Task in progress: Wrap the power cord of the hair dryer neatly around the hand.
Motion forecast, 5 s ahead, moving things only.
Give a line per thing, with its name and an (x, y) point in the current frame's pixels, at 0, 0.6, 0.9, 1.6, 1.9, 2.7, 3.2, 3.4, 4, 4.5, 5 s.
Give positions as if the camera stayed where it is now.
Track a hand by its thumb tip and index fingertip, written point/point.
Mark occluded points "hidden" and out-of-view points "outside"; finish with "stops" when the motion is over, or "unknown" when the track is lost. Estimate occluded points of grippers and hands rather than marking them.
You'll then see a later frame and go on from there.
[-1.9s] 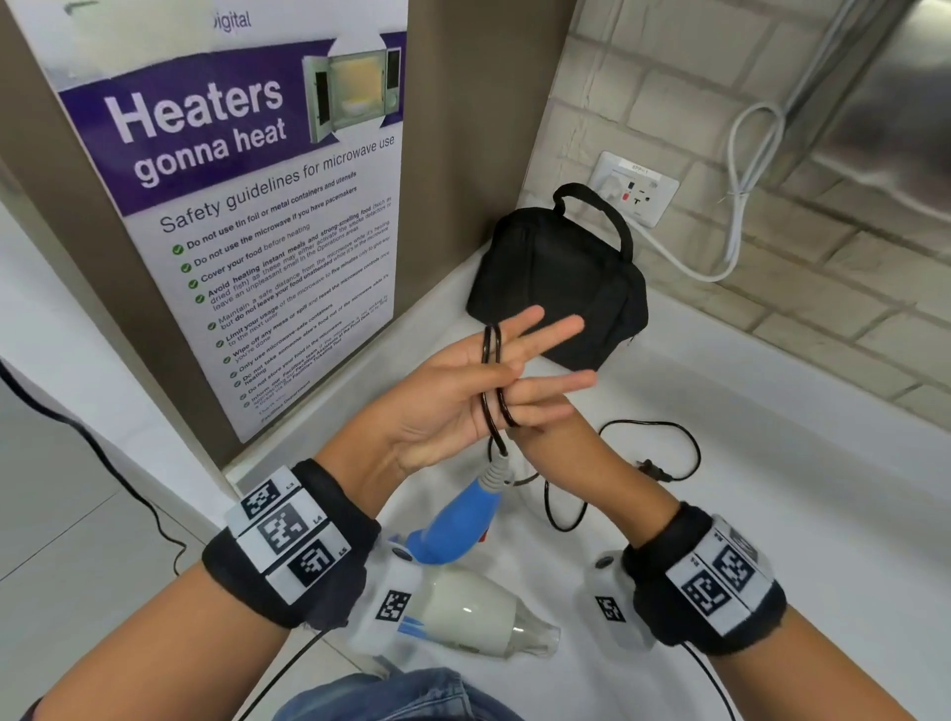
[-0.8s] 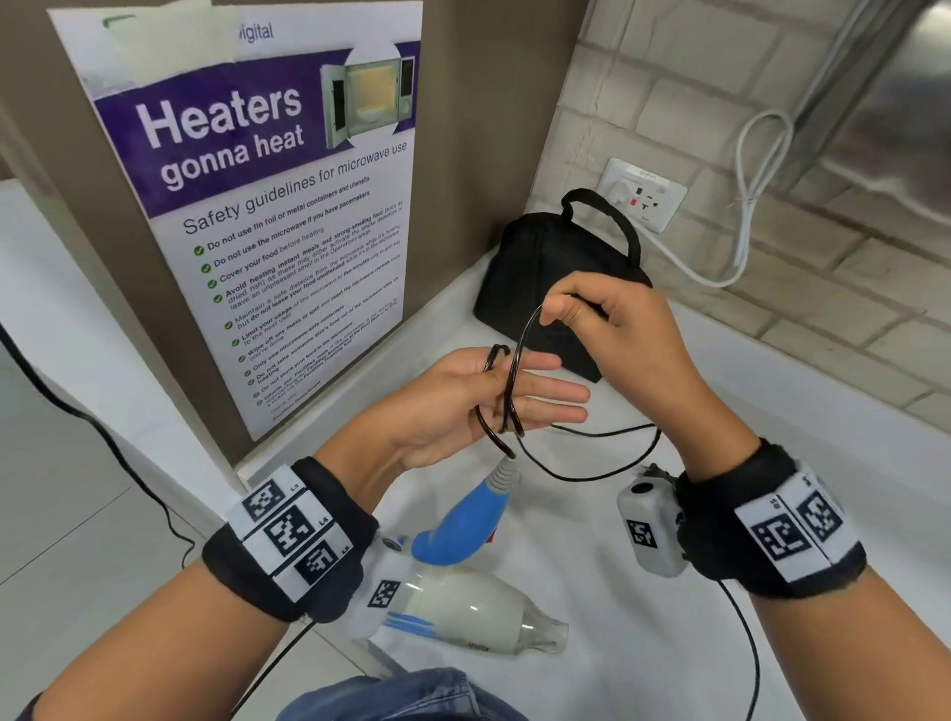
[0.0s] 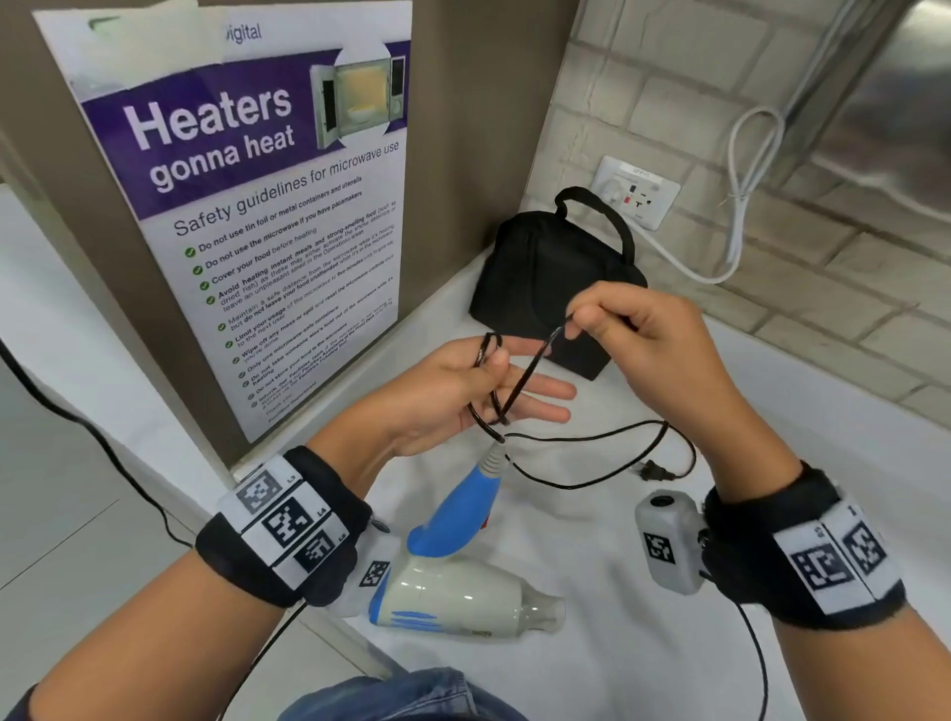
left hand: (511, 349)/(550, 353) (519, 362)/(558, 356) (508, 339)/(554, 349) (491, 311)/(511, 294) (488, 316)/(501, 304) (520, 374)/(571, 383) (515, 369)/(542, 360) (501, 353)/(528, 339) (502, 345)/(524, 328) (531, 401)/(570, 397) (528, 392)/(561, 381)
right hand: (574, 307)/(567, 336) (502, 404)/(473, 400) (512, 380)/(482, 388) (499, 422)/(481, 427) (520, 434)/(508, 442) (530, 318)/(525, 342) (514, 443)/(504, 452) (497, 418)/(490, 430) (515, 404)/(505, 406) (531, 312)/(539, 326) (516, 364)/(518, 380)

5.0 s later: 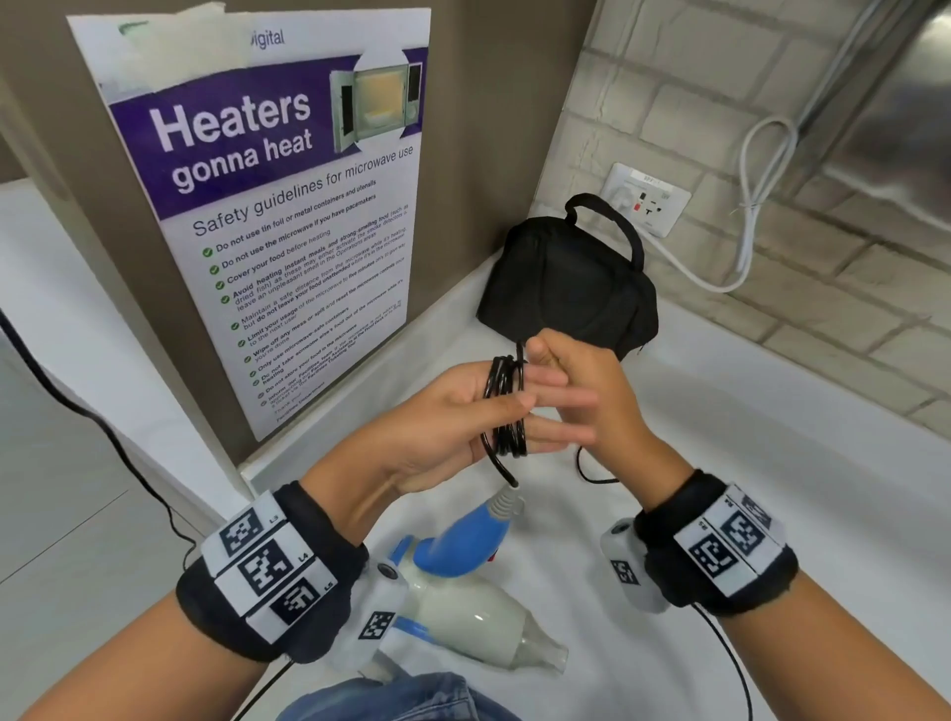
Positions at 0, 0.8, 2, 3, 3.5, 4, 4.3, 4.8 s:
white and blue hair dryer with black power cord: (465, 581) (454, 568) (445, 549) (475, 569) (470, 574) (470, 556) (468, 556) (469, 565)
left hand: (538, 398)/(570, 387) (503, 379)/(514, 338) (458, 339)/(479, 322) (553, 383)/(575, 383) (531, 394)/(564, 382) (510, 366)/(523, 341) (497, 344)/(507, 325) (533, 369)/(556, 376)
right hand: (525, 369)/(527, 385) (513, 458)/(510, 464) (609, 448)/(577, 464) (563, 340)/(549, 364) (528, 357)/(526, 388) (516, 426)/(514, 436) (512, 460)/(520, 473) (523, 396)/(524, 407)

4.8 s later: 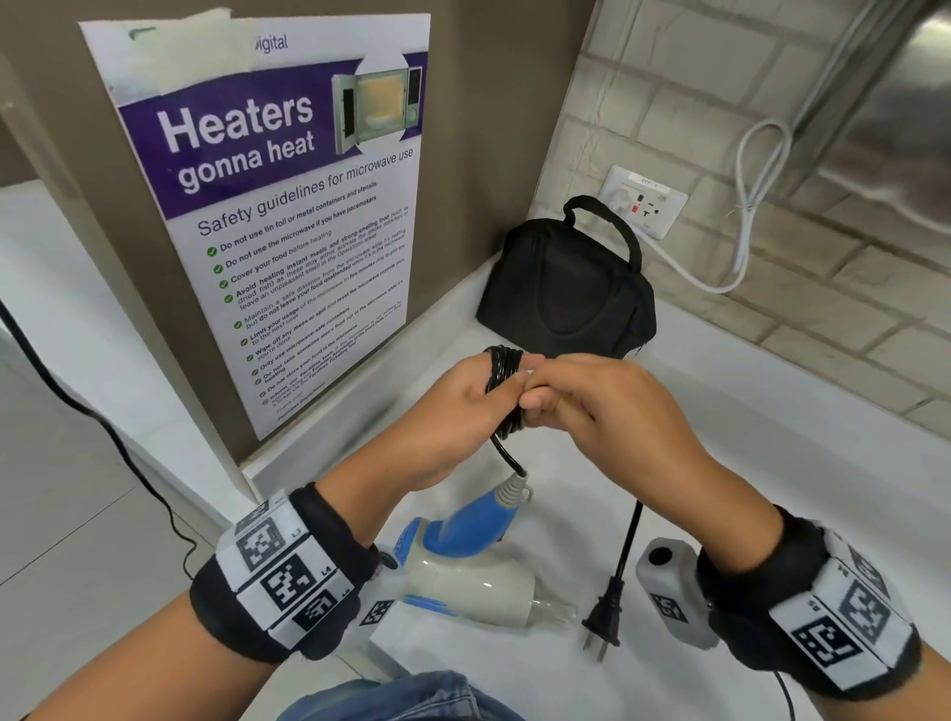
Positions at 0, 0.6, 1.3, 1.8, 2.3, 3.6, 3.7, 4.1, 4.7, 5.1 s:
left hand: (531, 367)/(554, 374) (532, 383)/(566, 403) (517, 362)/(527, 377) (517, 350)/(520, 389) (521, 344)/(531, 383) (523, 365)/(506, 387) (519, 367)/(502, 391) (515, 364)/(497, 391) (522, 368)/(512, 393) (521, 364)/(511, 392)
right hand: (522, 393)/(522, 404) (531, 354)/(532, 385) (532, 350)/(504, 381) (533, 362)/(506, 395) (548, 351)/(526, 391) (560, 338)/(527, 377) (557, 360)/(529, 383) (595, 399)/(573, 411) (554, 361)/(531, 356) (524, 379)/(514, 369)

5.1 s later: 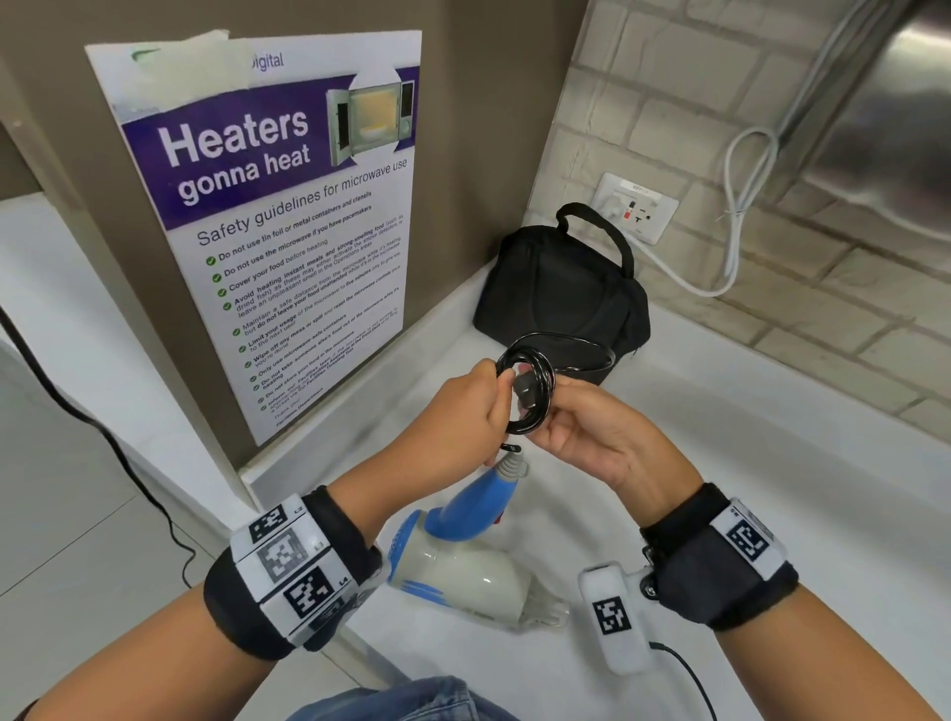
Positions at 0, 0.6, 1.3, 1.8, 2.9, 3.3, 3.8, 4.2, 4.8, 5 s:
left hand: (515, 368)/(505, 396) (510, 371)/(505, 402) (492, 374)/(498, 391) (510, 365)/(495, 387) (476, 346)/(502, 365) (481, 356)/(501, 387) (482, 353)/(501, 378) (490, 348)/(507, 386) (505, 364)/(516, 385) (504, 365)/(516, 384)
right hand: (518, 383)/(508, 373) (522, 382)/(521, 379) (514, 381)/(496, 378) (498, 388)/(506, 397) (570, 422)/(564, 454) (619, 380)/(610, 395) (555, 391)/(557, 408) (568, 365)/(560, 380) (564, 350)/(548, 349) (575, 331)/(539, 348)

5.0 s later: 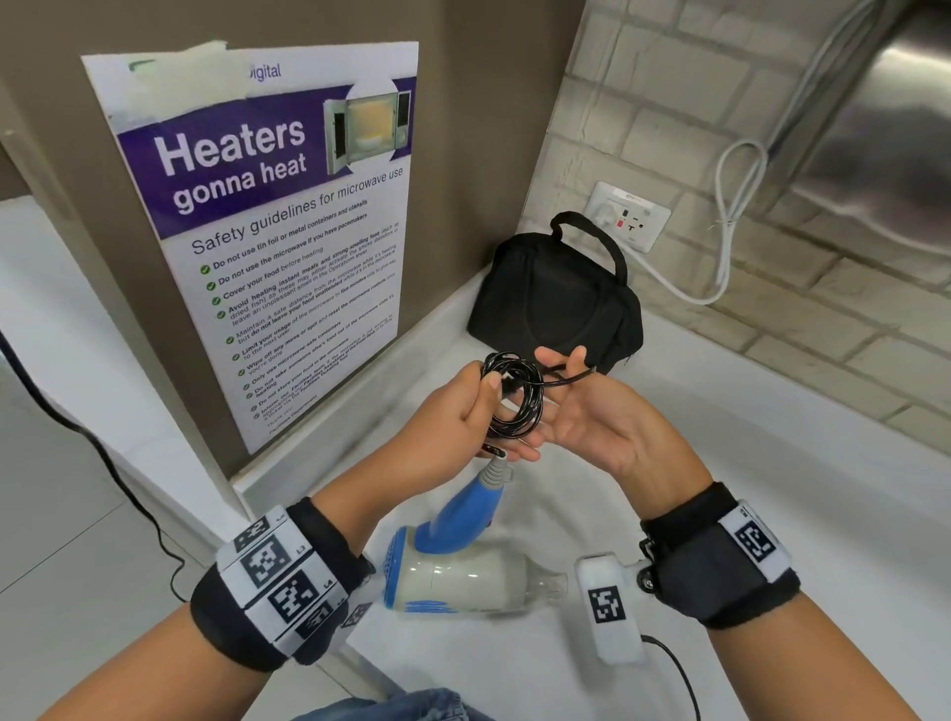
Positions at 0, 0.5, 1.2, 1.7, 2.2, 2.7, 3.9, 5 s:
left hand: (500, 373)/(511, 392) (490, 364)/(503, 383) (496, 371)/(507, 388) (503, 371)/(515, 399) (497, 372)/(517, 397) (495, 363)/(488, 391) (484, 345)/(486, 364) (481, 354)/(481, 378)
right hand: (570, 339)/(534, 355) (517, 381)/(497, 354) (550, 351)/(530, 362) (516, 386)/(508, 391) (513, 391)/(501, 385) (520, 393)/(509, 398) (537, 416)/(509, 411) (538, 375)/(527, 381)

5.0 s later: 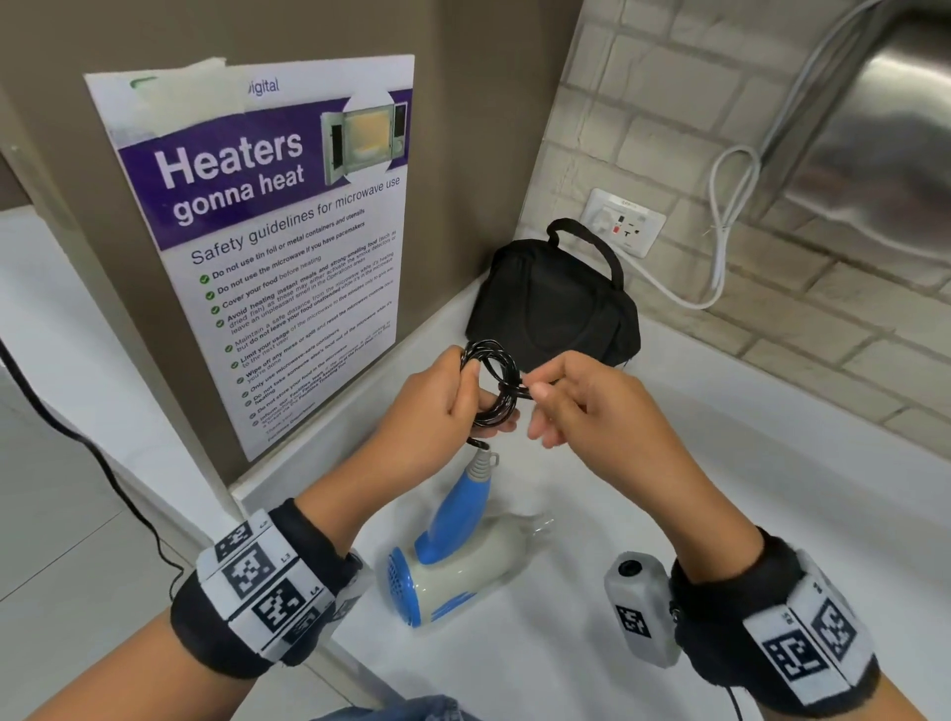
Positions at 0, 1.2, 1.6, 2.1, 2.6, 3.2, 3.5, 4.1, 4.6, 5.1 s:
left hand: (478, 360)/(479, 384) (496, 371)/(501, 402) (489, 367)/(501, 392) (483, 361)/(496, 383) (492, 366)/(497, 391) (491, 360)/(486, 375) (498, 364)/(489, 383) (459, 336)/(487, 349) (469, 337)/(496, 347) (482, 342)/(510, 356)
right hand: (534, 381)/(524, 387) (585, 416)/(561, 416) (560, 363)/(536, 364) (530, 384)/(505, 377) (492, 396)/(488, 440) (526, 381)/(498, 390) (502, 404)/(480, 399) (559, 446)/(527, 448) (532, 425)/(500, 419) (519, 429)/(498, 444)

